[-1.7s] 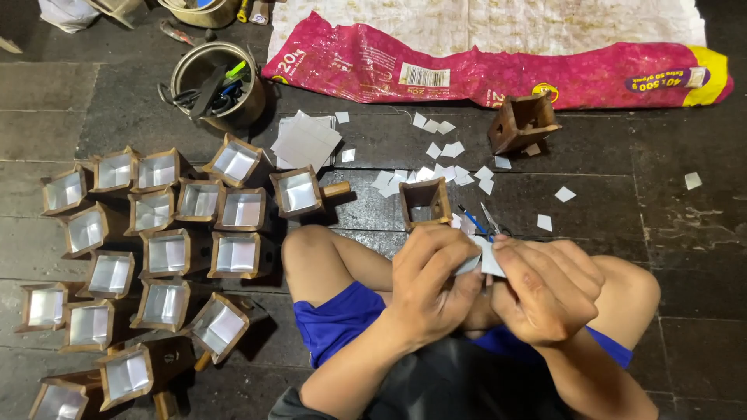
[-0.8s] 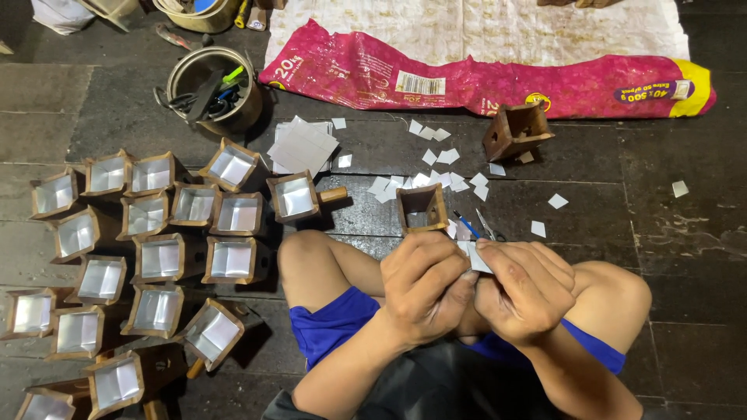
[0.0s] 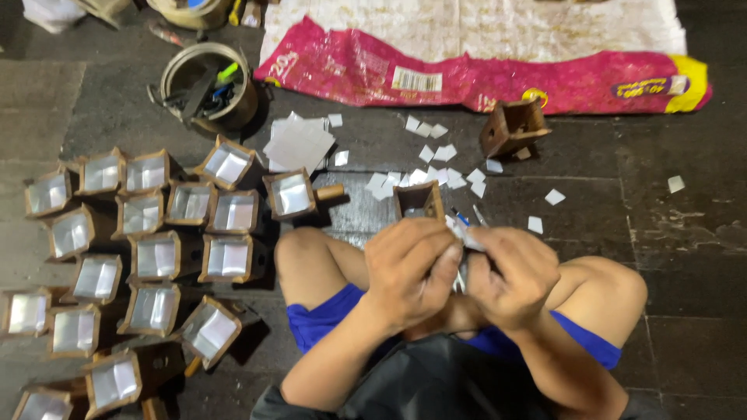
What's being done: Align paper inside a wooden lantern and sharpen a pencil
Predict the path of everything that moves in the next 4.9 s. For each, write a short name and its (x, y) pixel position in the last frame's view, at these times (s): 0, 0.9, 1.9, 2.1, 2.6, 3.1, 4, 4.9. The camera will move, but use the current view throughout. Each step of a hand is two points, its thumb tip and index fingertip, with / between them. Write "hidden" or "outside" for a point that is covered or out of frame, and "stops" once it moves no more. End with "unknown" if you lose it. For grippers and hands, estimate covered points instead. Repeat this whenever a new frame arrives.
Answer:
notched silver-gray sheet: (463, 245) (473, 238) (459, 277) (456, 274) (455, 268) (450, 248) (442, 244) (482, 247)
left hand: (457, 247)/(461, 244) (444, 271)/(434, 270) (454, 255)/(456, 256) (445, 258)/(455, 248) (445, 267)/(456, 238) (421, 239)/(446, 222) (425, 241)/(435, 233) (478, 250)/(458, 232)
right hand: (483, 238)/(468, 234) (509, 224)/(510, 227) (482, 278)/(477, 278) (476, 281)/(474, 276) (473, 276)/(470, 276) (470, 258)/(462, 256) (461, 256)/(460, 239) (542, 249)/(512, 230)

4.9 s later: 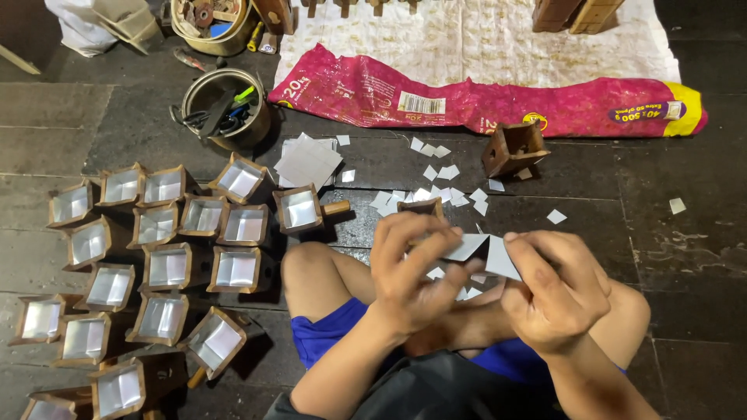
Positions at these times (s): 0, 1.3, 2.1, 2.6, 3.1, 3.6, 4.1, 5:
notched silver-gray sheet: (482, 254) (478, 255) (469, 251) (462, 246) (462, 245) (469, 247) (467, 256) (454, 271)
left hand: (477, 256)/(458, 239) (466, 254)/(471, 250) (459, 256)/(458, 254) (452, 250)/(449, 248) (453, 248)/(454, 248) (460, 256)/(452, 227) (449, 257)/(466, 246) (434, 267)/(447, 257)
right hand: (540, 257)/(510, 239) (502, 253)/(486, 246) (498, 256)/(480, 243) (483, 244)/(469, 236) (489, 243)/(468, 236) (495, 237)/(486, 235) (485, 239)/(485, 239) (479, 269)/(474, 270)

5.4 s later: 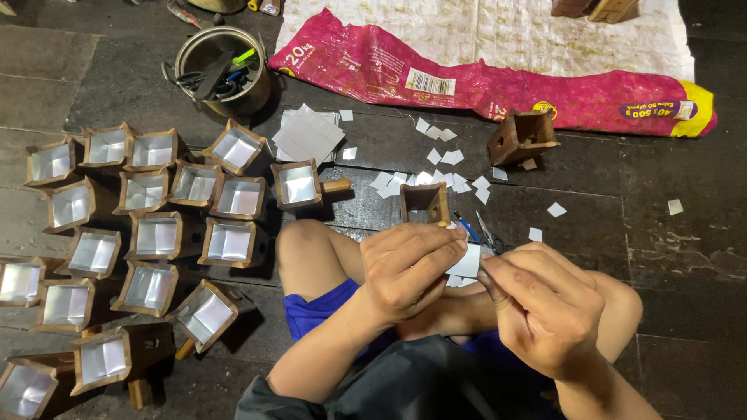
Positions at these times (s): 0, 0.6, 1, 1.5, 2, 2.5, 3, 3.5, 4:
notched silver-gray sheet: (467, 261) (466, 249) (466, 246) (467, 247) (472, 244) (471, 245) (482, 233) (496, 248) (506, 257)
left hand: (443, 251)/(462, 248) (436, 241)/(456, 238) (446, 234)/(458, 235) (441, 243)/(455, 235) (432, 234)/(439, 233) (433, 239)/(458, 229) (454, 224)/(440, 203) (455, 232)/(452, 236) (493, 253)/(494, 243)
right hand: (486, 267)/(484, 263) (478, 257)/(480, 257) (479, 255)/(481, 259) (489, 268)/(488, 252) (505, 257)/(532, 235) (523, 284)/(500, 249) (519, 229)/(511, 222) (524, 260)/(532, 226) (546, 259)/(523, 236)

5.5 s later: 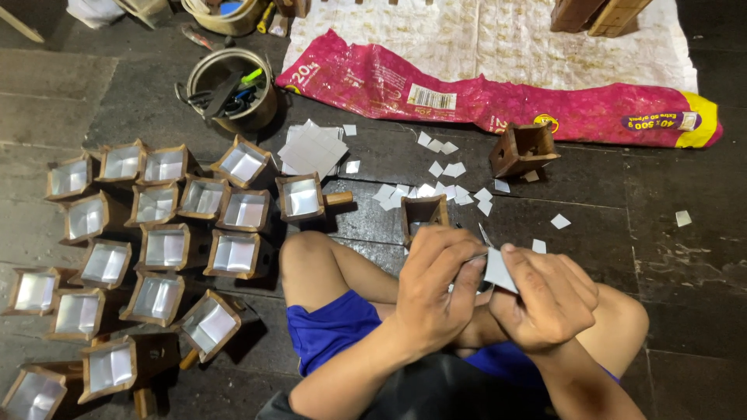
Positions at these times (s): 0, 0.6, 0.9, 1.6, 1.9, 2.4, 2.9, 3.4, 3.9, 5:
notched silver-gray sheet: (494, 270) (489, 258) (491, 258) (485, 256) (478, 257) (476, 260) (472, 262) (469, 260) (471, 262) (458, 269)
left hand: (475, 258)/(483, 253) (474, 249)/(480, 246) (469, 257)/(473, 250) (462, 252)/(467, 248) (451, 256)/(459, 244) (451, 262)/(460, 257) (452, 272)/(459, 266) (454, 268)/(454, 265) (453, 263)/(462, 244) (438, 265)/(453, 264)
right hand: (525, 273)/(508, 249) (502, 248)/(496, 242) (515, 260)/(504, 239) (505, 258)/(502, 239) (498, 264)/(496, 239) (500, 263)/(488, 242) (498, 258)/(485, 239) (494, 257)/(481, 240) (492, 261)/(486, 243) (479, 264)/(474, 265)

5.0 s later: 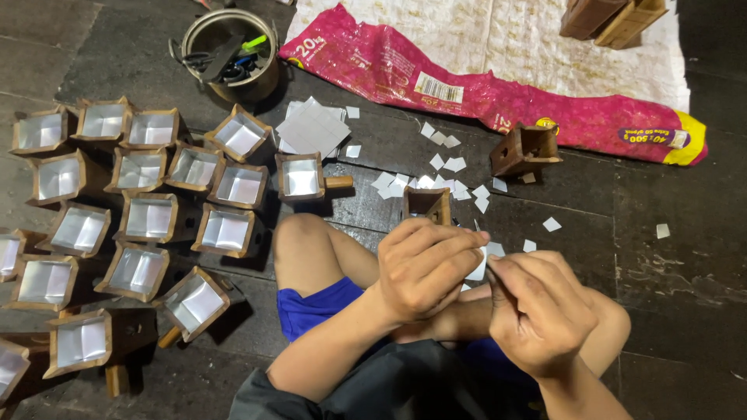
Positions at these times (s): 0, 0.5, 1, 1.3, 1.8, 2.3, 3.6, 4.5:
notched silver-gray sheet: (480, 264) (483, 259) (478, 266) (476, 264) (473, 240) (486, 252) (493, 249) (497, 251)
left hand: (467, 259)/(475, 259) (476, 254)/(479, 251) (467, 262)/(476, 258) (470, 251)/(474, 255) (444, 239)/(460, 233) (444, 255)/(437, 219) (495, 256)/(490, 242) (483, 242)/(485, 240)
right hand: (499, 261)/(494, 261) (495, 266)/(500, 264) (484, 271)/(486, 278) (481, 274)/(479, 272) (483, 270)/(468, 260) (509, 261)/(516, 222) (525, 252)/(510, 239) (524, 243)/(509, 242)

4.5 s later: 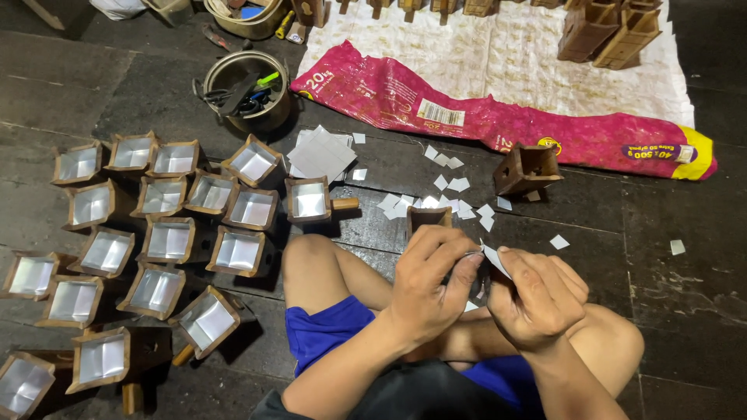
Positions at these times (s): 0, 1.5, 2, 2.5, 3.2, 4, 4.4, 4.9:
notched silver-gray sheet: (488, 262) (491, 243) (489, 207) (501, 230) (467, 239) (512, 275) (508, 275) (480, 259)
left hand: (473, 253)/(476, 252) (484, 221)/(484, 225) (501, 219)/(507, 190) (489, 236)/(501, 202) (427, 202)/(467, 205) (485, 274)/(499, 263) (492, 275)/(498, 262) (474, 239)/(482, 225)
right hand: (515, 255)/(501, 254) (509, 245)/(492, 228) unknown

